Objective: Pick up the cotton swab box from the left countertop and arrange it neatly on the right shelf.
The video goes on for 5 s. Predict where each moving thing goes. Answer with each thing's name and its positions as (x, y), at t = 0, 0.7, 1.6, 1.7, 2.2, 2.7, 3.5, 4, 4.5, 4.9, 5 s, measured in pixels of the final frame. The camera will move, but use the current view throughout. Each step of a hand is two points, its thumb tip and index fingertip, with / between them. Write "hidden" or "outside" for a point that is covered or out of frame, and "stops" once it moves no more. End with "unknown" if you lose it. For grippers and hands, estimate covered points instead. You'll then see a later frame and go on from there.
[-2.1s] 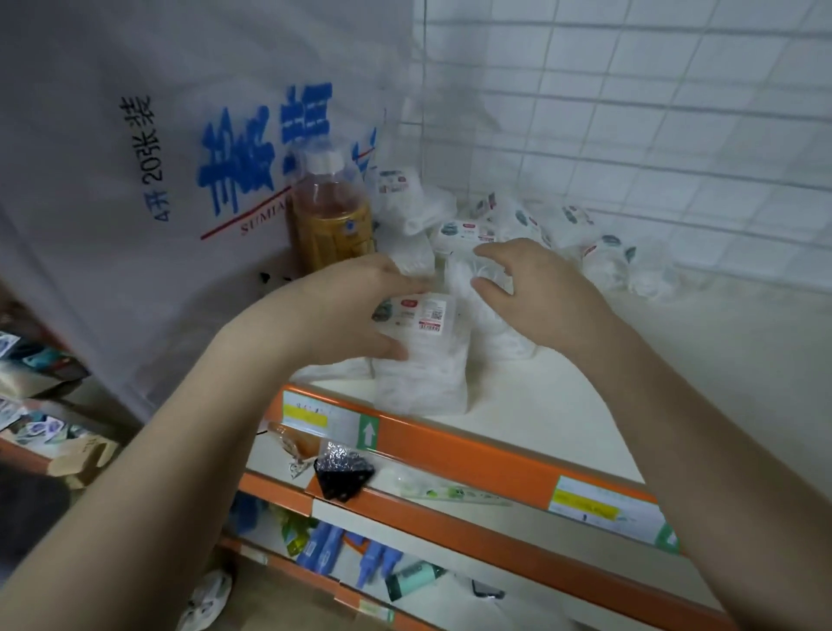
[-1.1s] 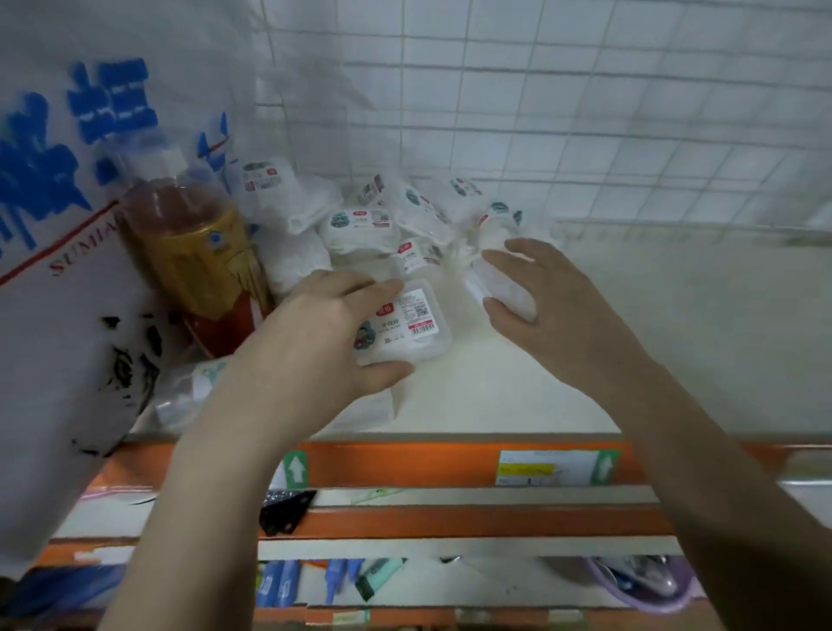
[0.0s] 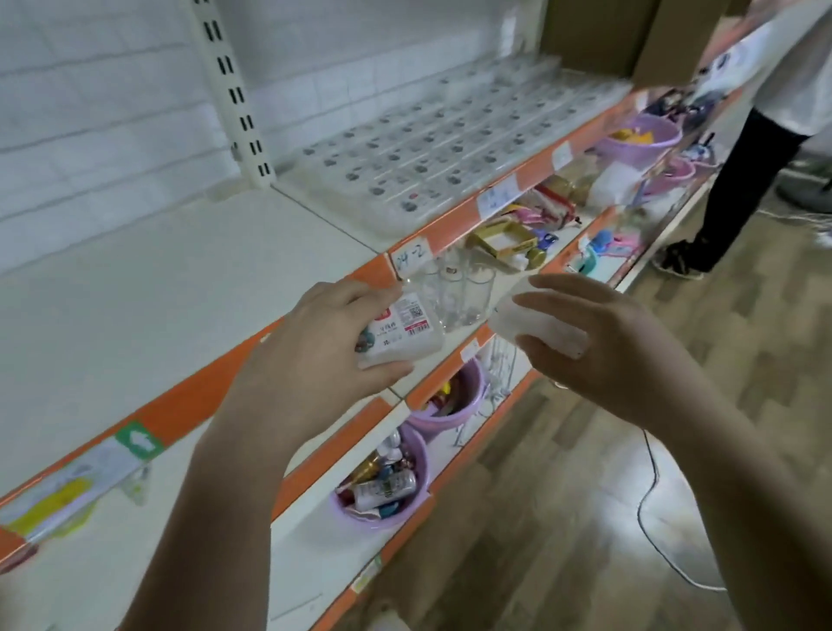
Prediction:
clear rectangular swab box: (397, 328) (555, 114) (593, 67) (592, 70) (608, 63) (608, 63) (575, 55) (565, 59) hidden hidden hidden
clear rectangular swab box: (539, 325) (628, 133) (608, 63) (607, 63) (631, 37) (617, 39) (582, 52) (577, 55) (595, 43) hidden hidden
left hand: (418, 359)/(412, 270) (556, 143)/(548, 94) (592, 85)/(570, 56) (592, 88)/(569, 60) (628, 23)/(614, 4) (597, 35)/(589, 33) (566, 78)/(545, 58) (555, 78)/(536, 63) (562, 89)/(542, 91) (566, 173)/(534, 174) (554, 219)/(525, 208)
right hand: (517, 343)/(510, 297) (618, 144)/(609, 127) (601, 75)/(590, 65) (601, 77)/(588, 69) (611, 36)/(588, 53) (617, 63)/(596, 34) (583, 64)/(564, 44) (580, 69)/(556, 54) (576, 80)/(556, 77) (564, 146)/(541, 141) (554, 177)/(528, 170)

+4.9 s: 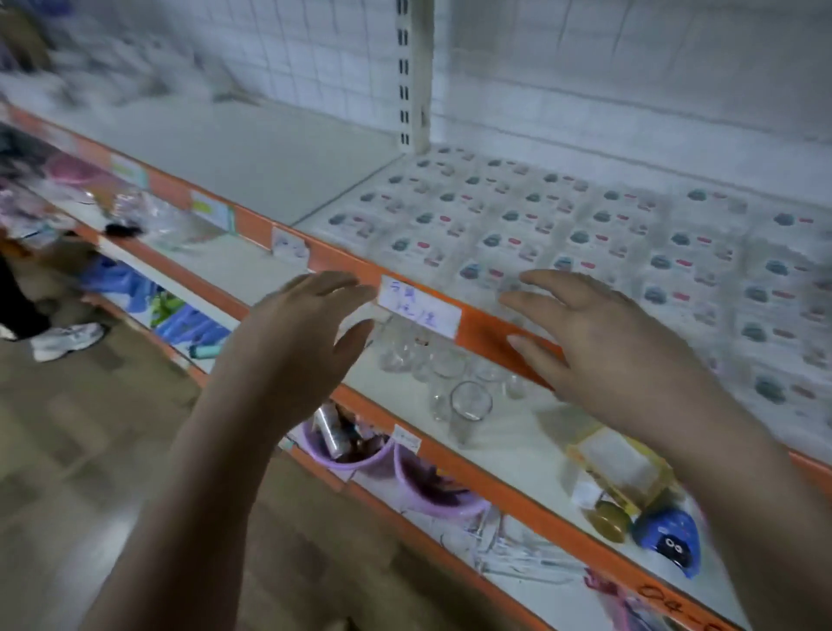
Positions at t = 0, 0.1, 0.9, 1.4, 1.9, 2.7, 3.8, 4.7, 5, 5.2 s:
clear round swab jar: hidden hidden (162, 70) (162, 70) (162, 70) (177, 71) (153, 103) (236, 128) (239, 125) (242, 123)
clear round swab jar: hidden hidden (196, 82) (196, 82) (196, 82) (204, 84) (175, 125) (259, 138) (263, 142) (273, 142)
left hand: (362, 321)/(369, 290) (268, 319)/(281, 284) (30, 175)/(44, 157) (47, 94)/(62, 84) (139, 67)/(155, 55) (173, 78)/(176, 68) (149, 107)/(164, 83) (239, 118)/(264, 94) (253, 117)/(254, 103) (250, 119)/(264, 100)
right hand: (516, 343)/(509, 306) (409, 333)/(405, 295) (111, 150)/(114, 135) (114, 83)/(121, 73) (193, 93)/(188, 61) (205, 98)/(207, 70) (169, 144)/(196, 118) (249, 119)/(297, 97) (250, 116)/(302, 121) (266, 125)/(303, 117)

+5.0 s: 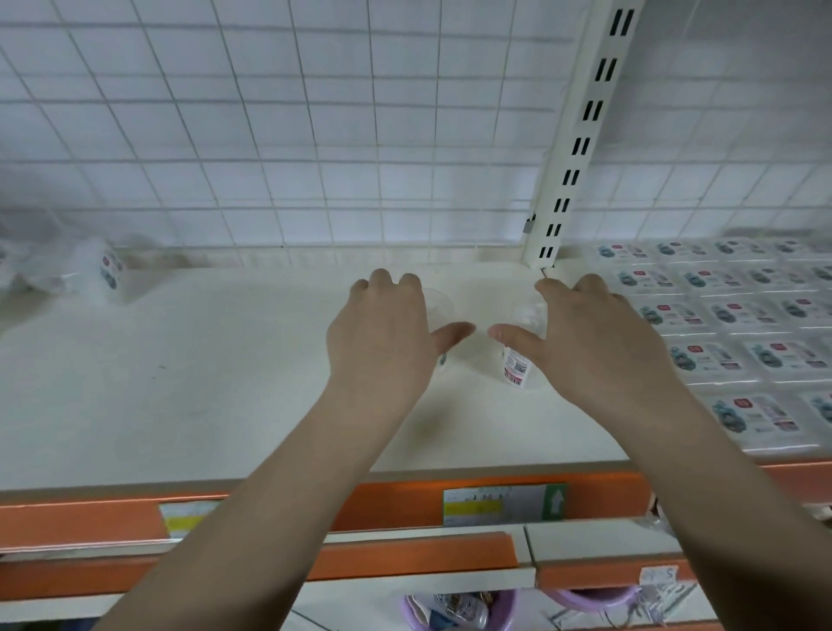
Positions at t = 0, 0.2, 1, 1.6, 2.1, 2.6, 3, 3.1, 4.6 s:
clear round swab jar: (438, 332) (430, 326) (469, 260) (473, 251) hidden hidden hidden hidden (265, 281)
clear round swab jar: (523, 346) (524, 338) (520, 262) (523, 254) hidden hidden hidden hidden (293, 288)
clear rectangular swab box: outside outside outside outside outside outside outside outside (127, 485)
clear rectangular swab box: (100, 271) (100, 271) (100, 271) (100, 271) (100, 271) (100, 271) (100, 271) (100, 271) (415, 513)
left hand: (470, 312)/(411, 284) (449, 315)/(420, 274) (466, 243)/(480, 216) (471, 244)/(478, 219) (248, 255)/(259, 240) outside outside outside (199, 500)/(260, 412)
right hand: (489, 317)/(539, 289) (501, 318)/(527, 283) (530, 259)/(503, 220) (523, 245)/(514, 215) (401, 214)/(389, 203) (88, 263)/(96, 250) (44, 265)/(95, 230) (48, 259)/(103, 238) (327, 508)/(372, 455)

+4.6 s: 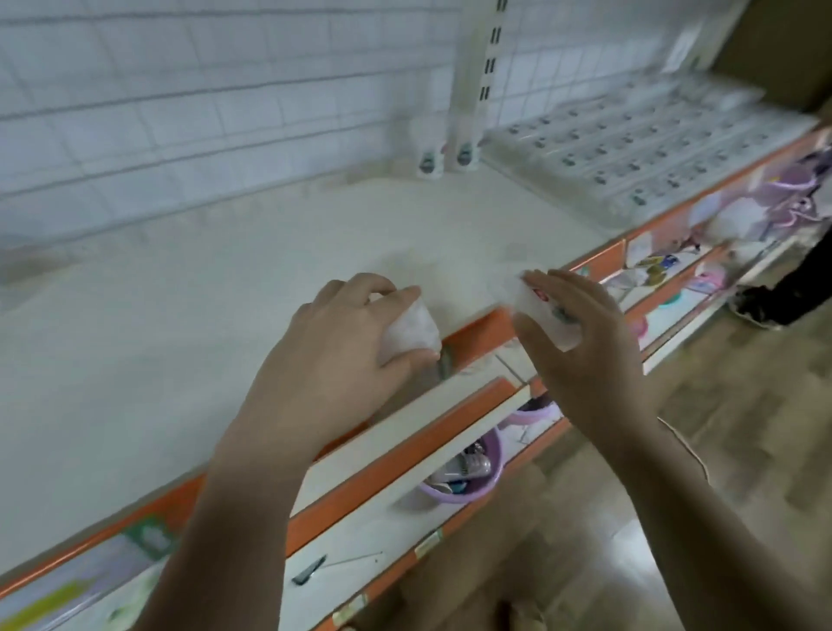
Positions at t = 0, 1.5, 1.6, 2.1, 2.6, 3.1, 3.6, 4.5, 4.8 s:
clear rectangular swab box: (410, 336) (824, 97) (823, 95) outside (822, 101) outside (788, 102) (807, 93) (812, 90)
clear rectangular swab box: (539, 310) outside (826, 105) (792, 108) (806, 104) (792, 105) (792, 102) (819, 60) (775, 94)
left hand: (438, 341)/(424, 278) (809, 122)/(786, 96) (807, 119)/(782, 94) (808, 115)/(778, 96) (795, 134)/(777, 100) (815, 101)/(781, 95) (764, 91)/(740, 123) outside/(815, 71) (789, 86)/(764, 73)
right hand: (515, 311)/(523, 268) outside (826, 103)/(826, 84) (804, 114)/(797, 89) (820, 111)/(811, 65) (807, 111)/(795, 74) (806, 108)/(798, 71) outside (796, 64)/(781, 70)

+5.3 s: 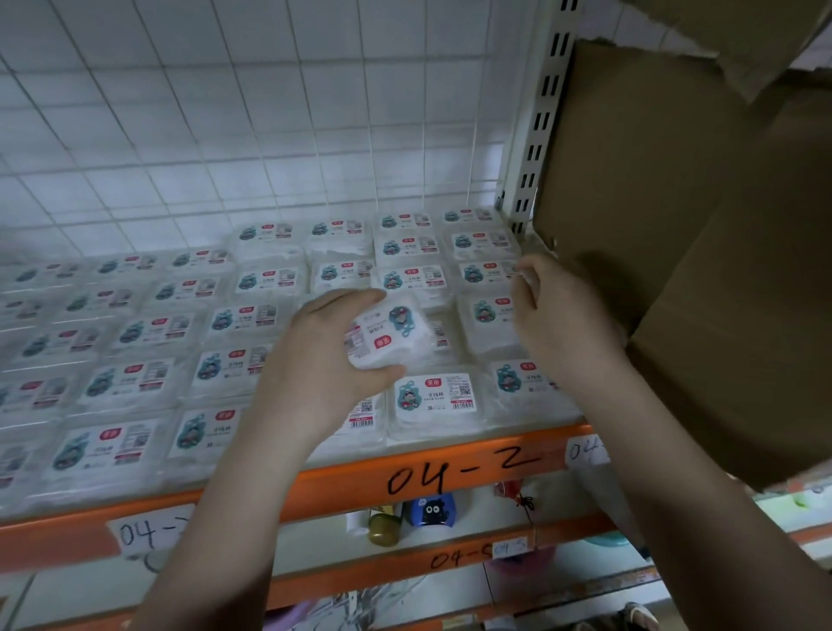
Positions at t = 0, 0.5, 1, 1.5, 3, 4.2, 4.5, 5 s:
clear rectangular swab box: (387, 333) (421, 340) (401, 313) (401, 329) hidden hidden hidden hidden
left hand: (405, 365)/(389, 283) (429, 311)/(430, 269) (411, 336)/(361, 289) (401, 351)/(380, 326) unknown
right hand: (516, 270)/(514, 258) (424, 273)/(405, 258) (421, 345)/(432, 259) (492, 341)/(483, 298) outside outside outside outside

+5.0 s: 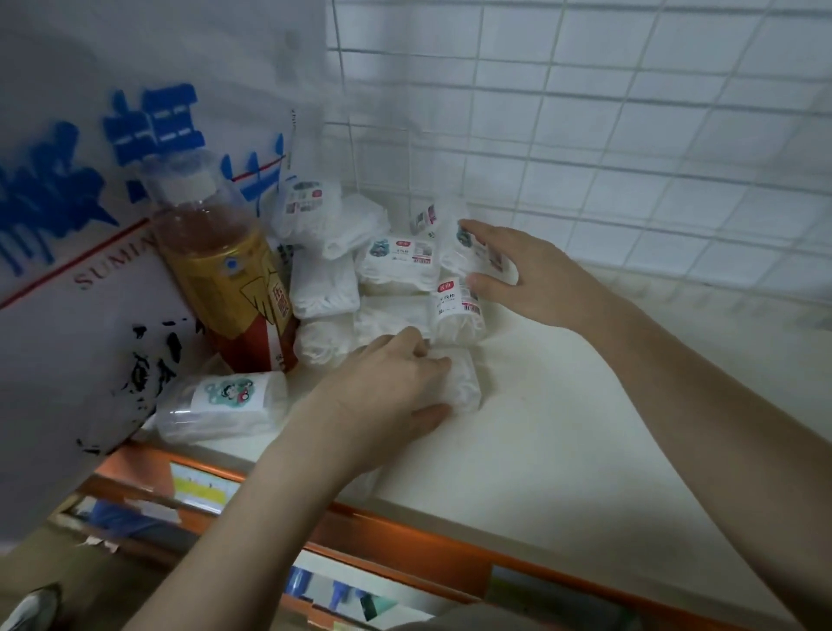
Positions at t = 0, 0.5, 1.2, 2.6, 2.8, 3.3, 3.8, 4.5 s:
clear rectangular swab box: (445, 380) (458, 374) (752, 518) hidden hidden hidden hidden hidden
clear rectangular swab box: (478, 252) (514, 257) outside hidden hidden hidden hidden hidden
left hand: (456, 395)/(455, 352) (471, 398)/(479, 328) (790, 582)/(804, 484) unknown
right hand: (465, 278)/(459, 219) (495, 280)/(500, 222) outside unknown

